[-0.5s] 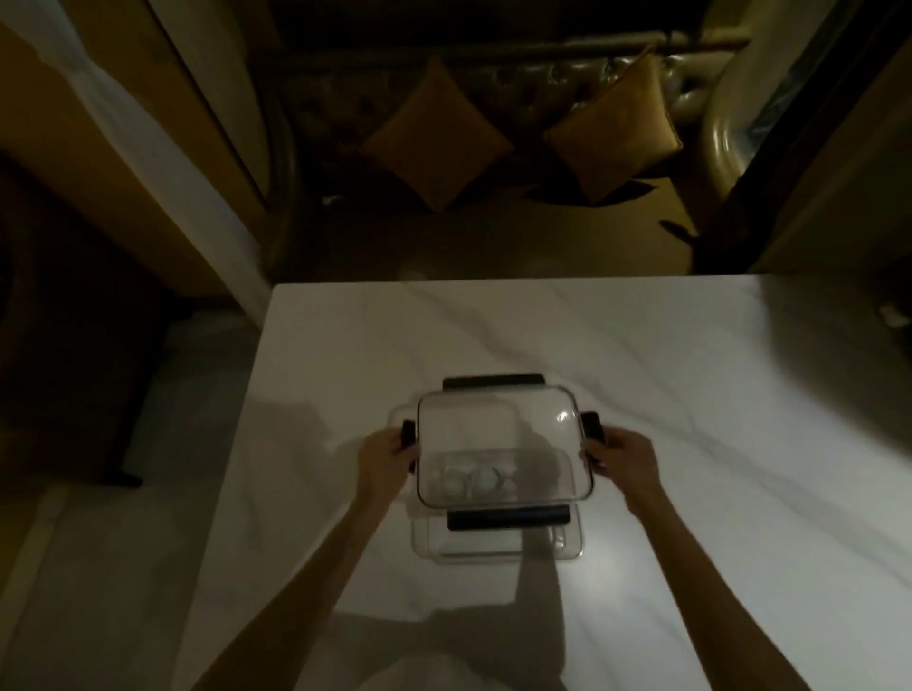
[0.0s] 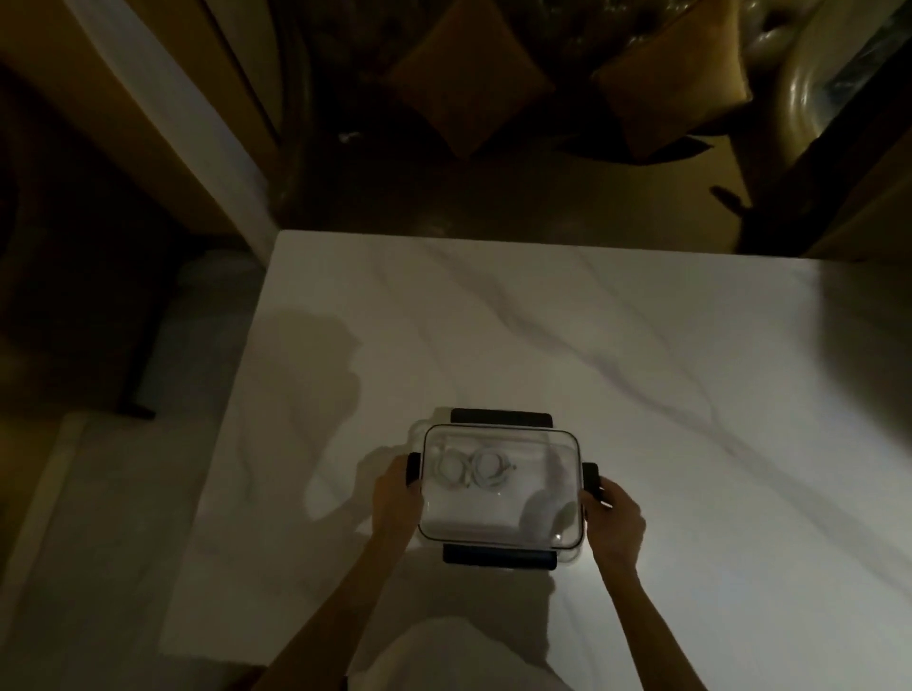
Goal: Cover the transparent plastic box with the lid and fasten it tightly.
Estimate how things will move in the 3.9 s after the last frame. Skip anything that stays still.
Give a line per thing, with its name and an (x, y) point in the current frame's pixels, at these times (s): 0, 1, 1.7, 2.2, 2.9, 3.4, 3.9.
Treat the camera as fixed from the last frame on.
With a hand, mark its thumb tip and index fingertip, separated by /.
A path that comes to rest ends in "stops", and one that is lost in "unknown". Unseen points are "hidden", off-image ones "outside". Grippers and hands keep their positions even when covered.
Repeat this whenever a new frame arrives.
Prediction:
transparent lid with black latches: (500, 486) (498, 510) (497, 512) (482, 453) (471, 430) (485, 381) (501, 307)
transparent plastic box holding white cables: (499, 487) (498, 509) (497, 511) (481, 455) (471, 432) (485, 384) (501, 311)
left hand: (418, 472)/(423, 473) (415, 491)/(413, 498) (408, 510)/(420, 523) (414, 451)/(411, 440) (432, 461)/(427, 473) (478, 417)/(458, 381) (485, 338)/(475, 305)
right hand: (586, 496)/(592, 482) (582, 524)/(594, 509) (585, 527)/(586, 507) (558, 441)/(558, 433) (508, 406)/(517, 387) (490, 411)/(522, 373) (513, 322)/(532, 294)

